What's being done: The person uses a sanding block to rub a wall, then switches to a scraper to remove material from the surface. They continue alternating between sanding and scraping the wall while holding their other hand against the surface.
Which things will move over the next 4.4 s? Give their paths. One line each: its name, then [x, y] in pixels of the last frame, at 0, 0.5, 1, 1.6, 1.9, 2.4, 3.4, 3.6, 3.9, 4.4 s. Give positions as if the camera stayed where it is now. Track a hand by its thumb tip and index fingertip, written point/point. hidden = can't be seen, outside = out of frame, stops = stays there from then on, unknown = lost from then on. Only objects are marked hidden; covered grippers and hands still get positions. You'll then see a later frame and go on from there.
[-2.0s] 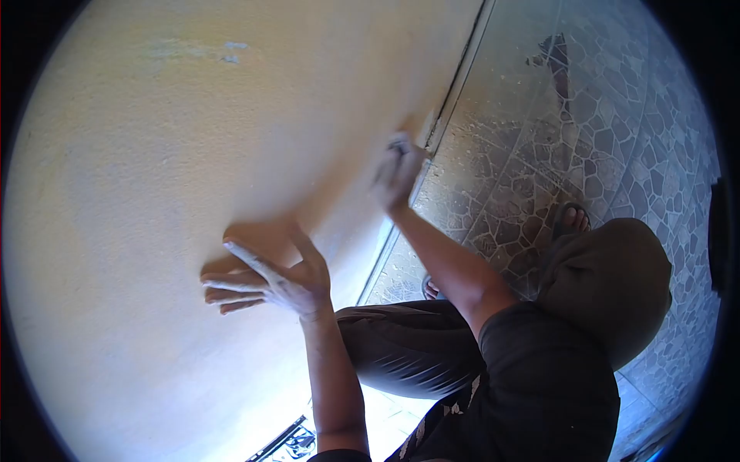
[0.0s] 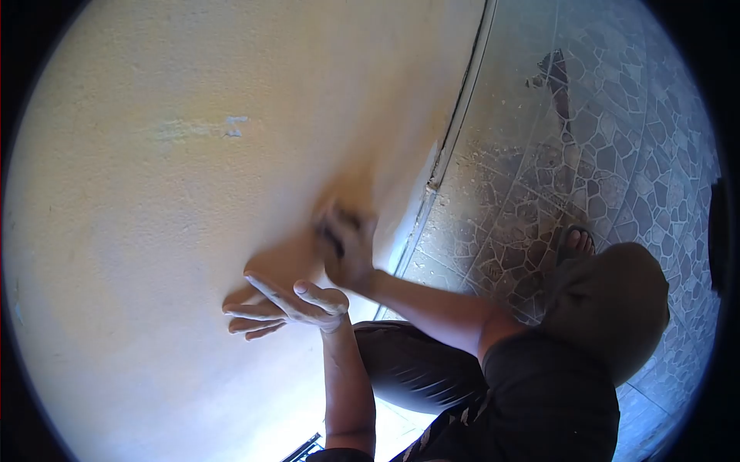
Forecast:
dark sanding block with pale end: [332, 237] [346, 251] [349, 214] [408, 158] [416, 150] [427, 162] [422, 165] [326, 222] [428, 166] [426, 165]
right hand: [330, 207]/[330, 189] [336, 240]/[336, 236] [345, 207]/[350, 179] [397, 161]/[405, 149] [411, 155]/[410, 144] [412, 160]/[409, 150] [402, 159]/[400, 153] [341, 206]/[338, 188] [419, 162]/[421, 154] [420, 161]/[431, 153]

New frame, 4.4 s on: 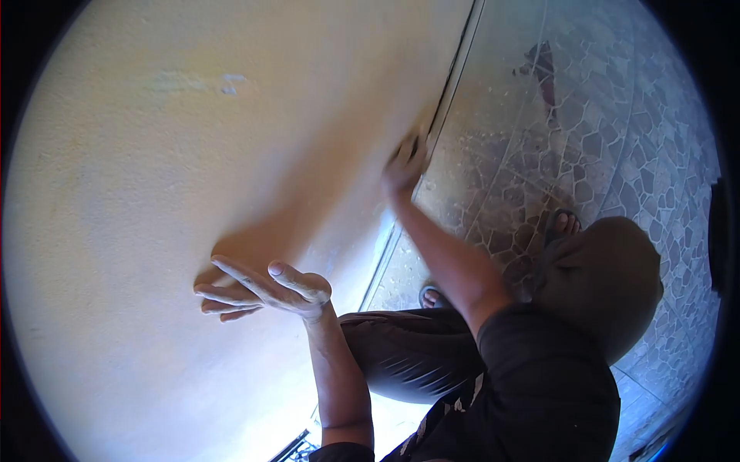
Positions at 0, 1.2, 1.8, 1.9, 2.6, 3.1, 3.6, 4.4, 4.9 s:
dark sanding block with pale end: [413, 147] [397, 186] [322, 201] [354, 159] [382, 42] [351, 112] [354, 146] [310, 230] [297, 269]
left hand: [273, 267]/[215, 255] [274, 261]/[220, 252] [279, 254]/[222, 250] [282, 256]/[221, 253] [256, 314]/[191, 308] [237, 309]/[186, 326] unknown
right hand: [408, 142]/[418, 135] [368, 198]/[376, 184] [332, 179]/[329, 174] [353, 151]/[351, 149] [374, 43]/[390, 32] [335, 116]/[365, 81] [341, 147]/[364, 129] [294, 223]/[301, 225] [278, 281]/[290, 280]

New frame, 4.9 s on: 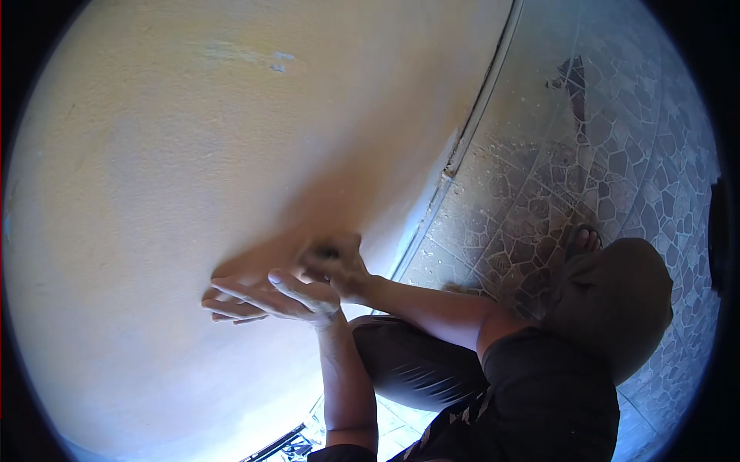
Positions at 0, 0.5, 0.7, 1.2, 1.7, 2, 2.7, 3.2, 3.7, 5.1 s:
dark sanding block with pale end: [323, 254] [347, 195] [430, 154] [381, 138] [409, 149] [414, 176] [432, 196] [401, 229] [423, 163] [321, 217]
left hand: [279, 273]/[221, 279] [278, 276]/[222, 271] [279, 274]/[220, 268] [281, 276]/[222, 269] [285, 263]/[222, 261] [284, 262]/[222, 263] [287, 252]/[220, 256] [284, 255]/[224, 247] [285, 250]/[229, 242] [262, 323]/[206, 308]
right hand: [302, 265]/[314, 265] [342, 196]/[349, 179] [423, 149]/[428, 143] [377, 136]/[378, 126] [398, 146]/[406, 142] [407, 168]/[415, 160] [421, 184]/[431, 187] [399, 215]/[407, 219] [429, 149]/[438, 141] [314, 217]/[311, 196]

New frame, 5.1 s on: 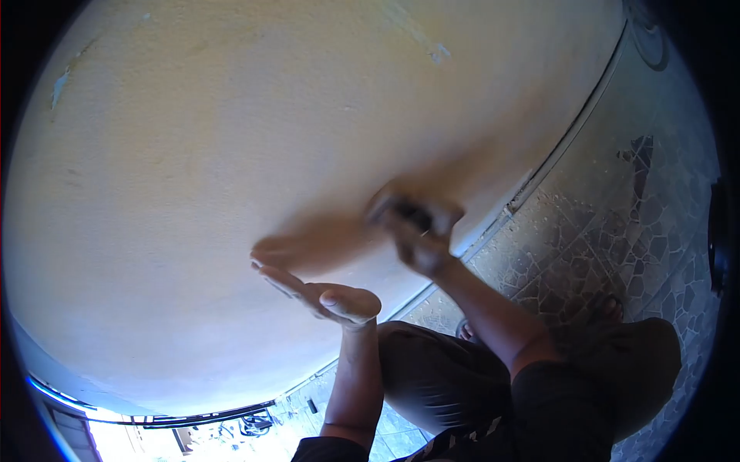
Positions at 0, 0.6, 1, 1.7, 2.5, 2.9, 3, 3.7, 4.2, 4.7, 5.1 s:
dark sanding block with pale end: [405, 213] [433, 97] [363, 178] [295, 255] [412, 178] [515, 121] [390, 215] [465, 183] [497, 172] [524, 157] [487, 115]
left hand: [324, 299]/[264, 266] [268, 344]/[229, 324] unknown
right hand: [396, 210]/[404, 189] [389, 151]/[417, 127] [369, 209]/[374, 189] [333, 263]/[324, 251] [395, 211]/[419, 189] [483, 142]/[505, 131] [385, 237]/[403, 212] [452, 196]/[458, 182] [476, 184]/[475, 175] [516, 161]/[511, 161] [490, 143]/[503, 129]

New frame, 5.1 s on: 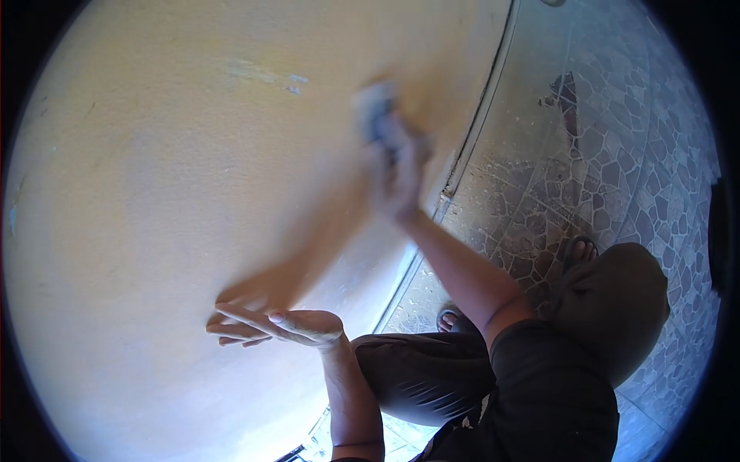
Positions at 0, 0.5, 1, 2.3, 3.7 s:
dark sanding block with pale end: [377, 118] [407, 132] [437, 135] [317, 86] [437, 127]
left hand: [266, 320]/[216, 309] [275, 319]/[222, 304] [281, 308]/[225, 296] [283, 318]/[226, 298] [281, 312]/[228, 295]
right hand: [388, 144]/[397, 125] [409, 147]/[413, 139] [432, 149]/[434, 146] [325, 137]/[328, 108] [414, 149]/[400, 147]

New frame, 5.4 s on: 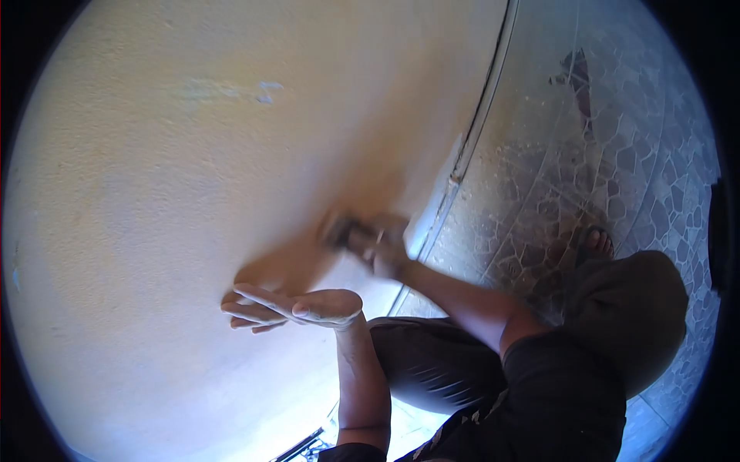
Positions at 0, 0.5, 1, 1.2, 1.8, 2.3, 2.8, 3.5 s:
dark sanding block with pale end: [345, 232] [409, 185] [436, 155] [415, 139] [318, 178] [381, 128] [436, 134] [291, 251]
right hand: [362, 221]/[362, 209] [402, 197]/[405, 193] [419, 169]/[423, 163] [407, 161]/[418, 149] [337, 199]/[348, 173] [377, 148]/[390, 133] [414, 154]/[420, 145] [333, 233]/[324, 220]

